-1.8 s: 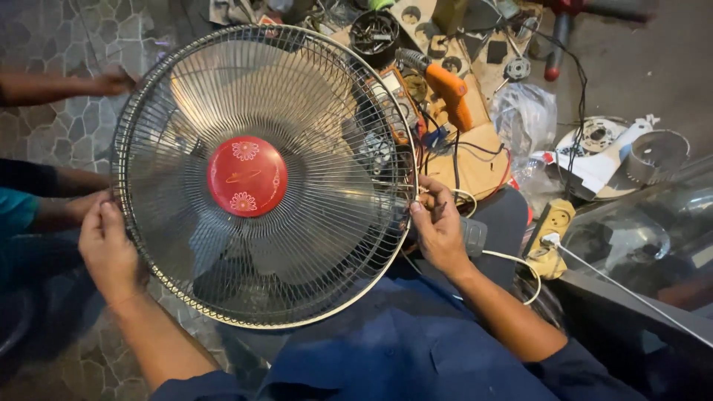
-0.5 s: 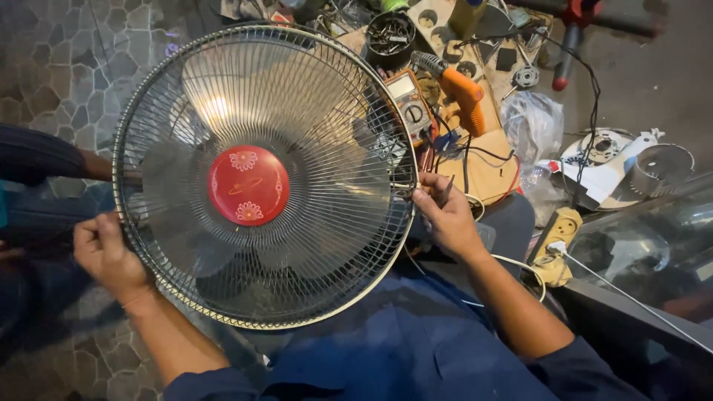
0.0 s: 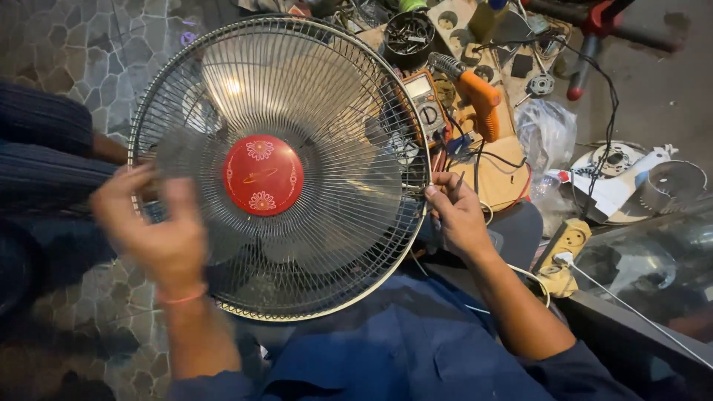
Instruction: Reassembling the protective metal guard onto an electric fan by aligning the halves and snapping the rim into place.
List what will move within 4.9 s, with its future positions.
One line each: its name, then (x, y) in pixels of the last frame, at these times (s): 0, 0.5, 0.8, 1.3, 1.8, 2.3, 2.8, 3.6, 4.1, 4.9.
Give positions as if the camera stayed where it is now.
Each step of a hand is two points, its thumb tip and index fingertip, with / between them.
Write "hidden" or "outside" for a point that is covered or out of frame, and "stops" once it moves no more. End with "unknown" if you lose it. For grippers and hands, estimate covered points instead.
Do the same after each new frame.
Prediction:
cream plastic guard rim ring: (280, 169) (280, 174) (283, 174) (282, 173) (283, 174) (288, 170) (283, 176) (282, 174) (280, 176) (280, 193)
small screwdriver: (456, 188) (456, 184) (457, 187) (456, 185) (453, 184) (451, 179) (448, 179) (455, 173) (450, 165) (450, 163)
left hand: (178, 178)/(154, 172) (178, 167)/(145, 154) (239, 227)/(218, 208) (425, 202)/(421, 163) (432, 193)/(416, 162) (437, 187)/(419, 160) (424, 201)/(412, 170) (137, 217)/(125, 208) (126, 232)/(136, 207) (132, 238)/(144, 220)
right hand: (431, 192)/(427, 182) (433, 190)/(427, 177) (433, 190)/(428, 177) (430, 185)/(428, 172) (429, 184)/(428, 174) (428, 180)/(425, 169) (429, 181)/(424, 174) (434, 174)/(430, 177) (426, 160)/(421, 151) (421, 158)/(416, 150)

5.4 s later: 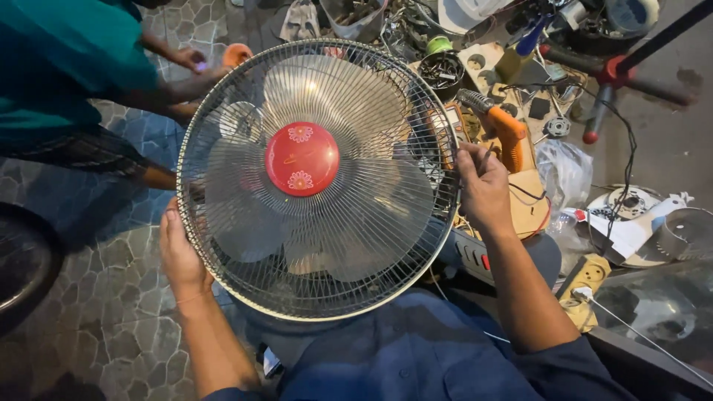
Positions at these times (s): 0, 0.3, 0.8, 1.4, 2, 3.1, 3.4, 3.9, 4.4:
electric fan with wire guard and red hub: (306, 166) (313, 166) (312, 160) (323, 156) stops
cream plastic guard rim ring: (317, 180) (328, 173) (322, 168) (332, 164) (329, 164) (328, 167) (327, 165) (322, 164) (328, 166)
small screwdriver: (482, 165) (487, 162) (488, 177) (492, 191) (492, 182) (486, 167) (488, 165) (482, 125) hidden
left hand: (172, 209)/(181, 194) (192, 210)/(185, 197) (460, 195)/(464, 162) (469, 175)/(462, 160) (461, 193)/(454, 165) (461, 169)/(454, 164) (459, 165)/(451, 163) (458, 166)/(453, 163) (461, 170)/(456, 154)
right hand: (460, 156)/(453, 149) (464, 156)/(455, 148) (459, 182)/(461, 162) (461, 187)/(464, 166) (465, 180)/(462, 167) (463, 164)/(460, 160) (461, 162)/(458, 160) (462, 124)/(458, 134) (411, 56)/(414, 72)

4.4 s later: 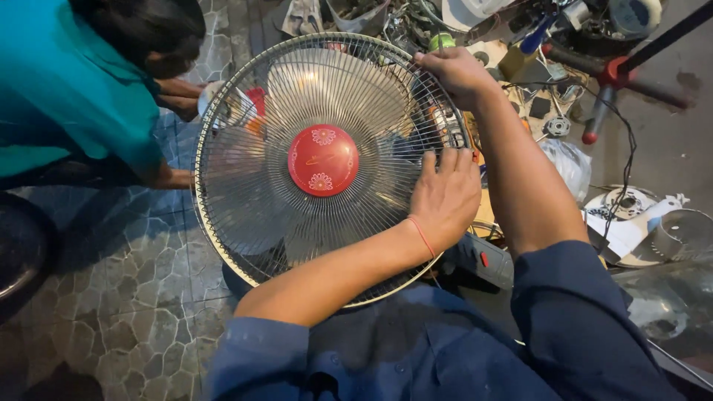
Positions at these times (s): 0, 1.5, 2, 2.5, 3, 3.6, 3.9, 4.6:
electric fan with wire guard and red hub: (326, 164) (320, 183) (298, 187) stops
cream plastic guard rim ring: (333, 169) (332, 183) (337, 175) (331, 183) (325, 179) (317, 171) stops
small screwdriver: hidden (497, 168) (492, 174) (493, 172) (496, 170) (470, 90) (458, 81) (441, 58)
left hand: (470, 179)/(465, 162) (195, 223)/(182, 208) (192, 220)/(200, 206) (198, 212)/(195, 210) (180, 216)/(181, 214) (203, 255)/(197, 254) (211, 277)/(207, 266) (236, 297)/(228, 279)
right hand: (420, 58)/(422, 75) (476, 165)/(471, 160) (472, 161)/(465, 162) (469, 165)/(462, 164) (473, 161)/(466, 161) (445, 93)/(441, 99) (437, 85)/(433, 91) (418, 64)/(415, 67)

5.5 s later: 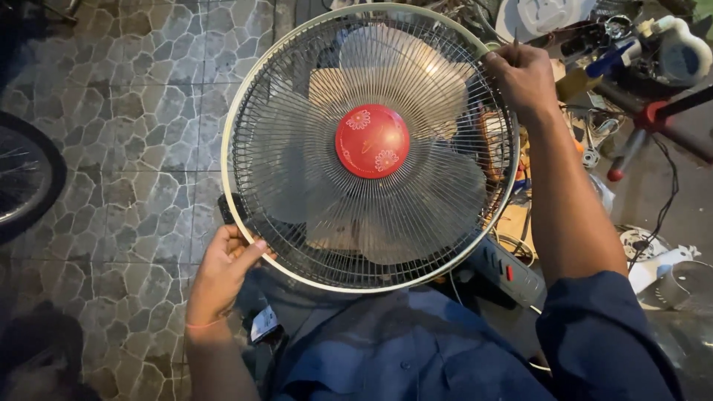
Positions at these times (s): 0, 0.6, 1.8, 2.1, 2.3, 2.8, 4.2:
cream plastic guard rim ring: (370, 147) (374, 145) (375, 150) (375, 149) (374, 149) (375, 150) (374, 130)
small screwdriver: (516, 53) (539, 66) (539, 93) (539, 94) (536, 94) (539, 97) (562, 216)
left hand: (259, 245)/(254, 237) (250, 237)/(245, 224) (239, 224)/(238, 211) (239, 224)/(238, 211) (239, 222)/(238, 211) (241, 225)/(239, 210) (209, 174)/(204, 152)
right hand: (488, 58)/(487, 65) (508, 65)/(506, 71) (512, 92)/(508, 91) (512, 92)/(508, 92) (510, 92)/(506, 91) (512, 96)/(508, 95) (532, 209)/(535, 196)

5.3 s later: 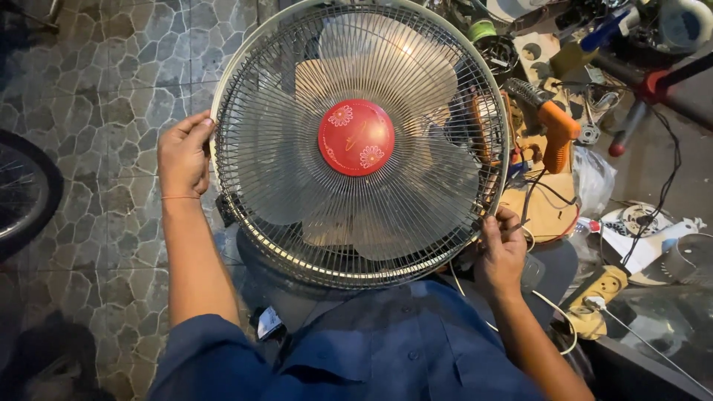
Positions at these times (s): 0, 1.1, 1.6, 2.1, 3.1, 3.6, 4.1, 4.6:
small screwdriver: (509, 231) (520, 219) (520, 212) (520, 215) (532, 138) (524, 118) stops
left hand: (210, 123)/(208, 111) (204, 131)/(207, 125) (205, 130)/(210, 124) (199, 133)/(204, 129) (208, 123)/(215, 125) (209, 125)/(214, 125) (205, 127)/(212, 128) (203, 128)/(210, 134)
right hand: (490, 217)/(490, 209) (502, 203)/(501, 190) (503, 196)/(503, 182) (503, 202)/(501, 188) (506, 128)/(504, 120) (502, 112)/(496, 106) stops

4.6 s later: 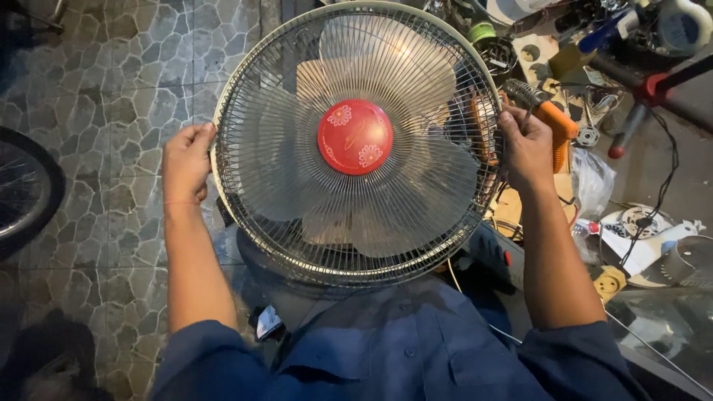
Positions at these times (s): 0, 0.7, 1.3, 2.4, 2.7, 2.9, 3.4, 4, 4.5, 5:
small screwdriver: (524, 123) (523, 124) (523, 124) (524, 130) (525, 141) (526, 166) (527, 192) (512, 219) (498, 240) (490, 247)
left hand: (205, 128)/(211, 134) (218, 107)/(221, 116) (213, 116)/(218, 123) (236, 233)/(241, 221) (237, 237)/(251, 227) (252, 254)/(257, 233) (247, 239)/(257, 234) (243, 244)/(259, 237) (263, 262)/(262, 247) (261, 256)/(272, 246)
right hand: (502, 118)/(494, 113) (500, 119)/(494, 110) (503, 119)/(497, 110) (505, 121)/(499, 115) (506, 136)/(499, 121) (510, 163)/(504, 150) (511, 183)/(513, 156) (490, 210)/(493, 199) (476, 235)/(488, 218) (474, 236)/(485, 227)

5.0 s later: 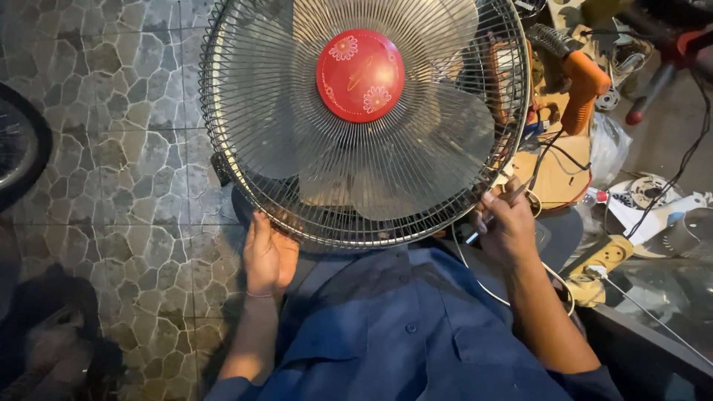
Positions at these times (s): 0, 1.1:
small screwdriver: (501, 207) (514, 215)
left hand: (258, 210)/(270, 201) (255, 212)/(253, 204)

